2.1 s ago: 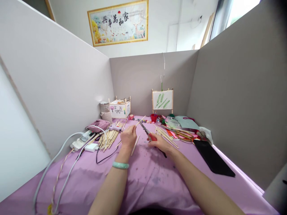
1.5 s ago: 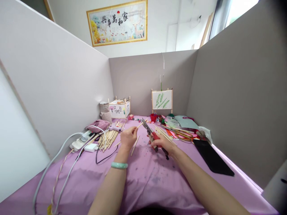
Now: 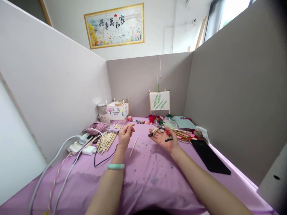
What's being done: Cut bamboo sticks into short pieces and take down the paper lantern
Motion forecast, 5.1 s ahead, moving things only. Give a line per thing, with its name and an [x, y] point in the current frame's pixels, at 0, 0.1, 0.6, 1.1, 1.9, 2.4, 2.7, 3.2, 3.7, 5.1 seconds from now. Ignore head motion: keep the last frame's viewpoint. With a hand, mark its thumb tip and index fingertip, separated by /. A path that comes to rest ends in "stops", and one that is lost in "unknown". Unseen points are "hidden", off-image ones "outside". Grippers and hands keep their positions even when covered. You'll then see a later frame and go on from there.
red-handled pruning shears: [159, 131] [158, 132] [144, 136] [144, 137] [145, 137] [145, 137] [145, 137] [150, 143] [149, 146] [149, 146]
bamboo stick: [130, 126] [131, 126] [130, 126] [130, 126] [130, 127] [130, 127] [129, 127] [136, 137] [134, 131] [130, 148]
left hand: [132, 126]/[134, 125] [132, 126]/[135, 125] [133, 127]/[133, 126] [133, 128]/[132, 126] [134, 128]/[133, 127] [134, 128]/[133, 127] [133, 127]/[132, 126] [135, 137]/[135, 135] [133, 135]/[134, 131] [132, 136]/[129, 138]
right hand: [163, 128]/[157, 130] [160, 129]/[154, 130] [147, 146]/[145, 132] [148, 146]/[144, 133] [151, 145]/[144, 134] [152, 145]/[145, 134] [152, 143]/[147, 138] [147, 148]/[154, 140] [159, 138]/[159, 138] [137, 142]/[134, 139]

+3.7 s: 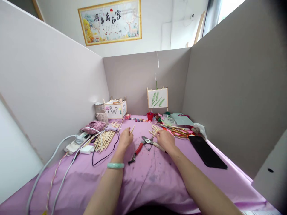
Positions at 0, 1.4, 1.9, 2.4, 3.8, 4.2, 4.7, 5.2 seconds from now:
bamboo stick: [132, 130] [129, 146] hidden hidden hidden hidden hidden hidden
bunch of short bamboo sticks: hidden [131, 146] [134, 137] hidden [130, 130] stops
left hand: [131, 133]/[132, 129] [131, 134]/[128, 136] [135, 141]/[133, 139] unknown
right hand: [157, 136]/[157, 136] [135, 140]/[132, 137] [146, 127]/[143, 126] [145, 127]/[142, 127] [128, 140]/[131, 140] [130, 140]/[132, 139] stops

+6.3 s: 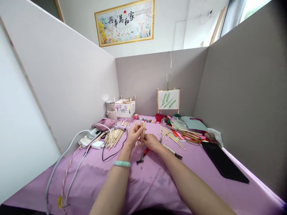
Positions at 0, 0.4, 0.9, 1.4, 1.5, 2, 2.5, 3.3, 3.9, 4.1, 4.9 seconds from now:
bunch of short bamboo sticks: [142, 133] [141, 132] [141, 133] [141, 133] [142, 132] [137, 132] [136, 138] [137, 148] stops
left hand: [144, 128]/[144, 127] [144, 128]/[144, 129] [143, 127]/[143, 129] [143, 127]/[143, 128] [144, 127]/[144, 129] [140, 125]/[139, 127] [139, 136]/[136, 134] [145, 130]/[146, 126] [146, 130]/[146, 132] [146, 130]/[146, 132] [146, 133]/[147, 131]
right hand: [140, 140]/[140, 141] [140, 140]/[140, 141] [140, 140]/[140, 140] [140, 139]/[140, 140] [140, 139]/[141, 140] [139, 138]/[141, 142] [140, 134]/[144, 138] [145, 132]/[145, 134] [175, 135]/[175, 135] [173, 136]/[174, 135] [147, 138]/[147, 138]

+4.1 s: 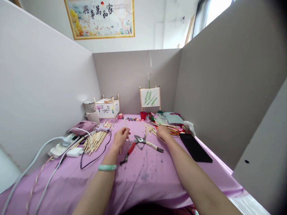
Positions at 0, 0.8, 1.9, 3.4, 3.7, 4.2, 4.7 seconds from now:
short bamboo stick: [127, 130] [128, 130] [128, 129] [126, 131] [127, 131] [128, 130] [120, 129]
bamboo stick: hidden [132, 128] [130, 129] [127, 132] [128, 132] [129, 131] [121, 130]
left hand: [129, 129]/[130, 131] [129, 132]/[131, 129] [129, 131]/[132, 131] [127, 128]/[128, 127] [129, 130]/[130, 128] [130, 130]/[130, 127] [121, 125]/[121, 127]
right hand: [156, 132]/[157, 131] [131, 137]/[131, 137] [130, 137]/[129, 138] [134, 134]/[132, 135] [131, 139]/[130, 140] [131, 139]/[129, 140] [130, 136]/[131, 141]

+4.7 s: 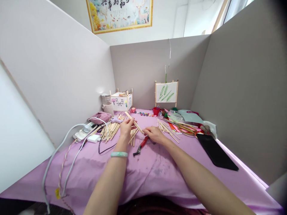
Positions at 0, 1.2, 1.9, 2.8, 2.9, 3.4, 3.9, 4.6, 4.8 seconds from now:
short bamboo stick: [134, 122] [139, 124] [140, 126] stops
bamboo stick: [135, 123] [139, 124] [141, 126] stops
long bamboo stick: hidden hidden hidden hidden hidden [172, 134] [157, 118] [151, 119] [151, 119]
left hand: [135, 118]/[135, 120] [141, 121]/[142, 120] [144, 124]/[144, 123] stops
right hand: [143, 130]/[144, 135] [157, 124]/[155, 124] [144, 133]/[143, 134] [143, 134]/[143, 135] [148, 130]/[147, 130] [170, 128]/[170, 129] [156, 121]/[156, 122] [149, 126]/[150, 126] [148, 125]/[149, 125]

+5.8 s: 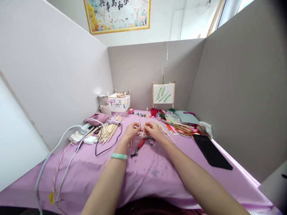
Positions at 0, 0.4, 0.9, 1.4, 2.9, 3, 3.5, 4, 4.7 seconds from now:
long bamboo stick: [145, 122] [146, 130] [144, 127] [143, 128] [140, 127] [140, 127] [141, 127] [142, 131] hidden
left hand: [142, 127]/[140, 127] [139, 122]/[140, 121] [144, 129]/[145, 129] [142, 128]/[142, 128] [141, 132]/[143, 133] stops
right hand: [145, 127]/[145, 128] [145, 129]/[142, 125] [144, 125]/[144, 126] [143, 125]/[144, 128] [139, 127]/[140, 131] [139, 127]/[140, 131] [141, 125]/[138, 125] [145, 124]/[142, 125] [140, 134]/[141, 133]

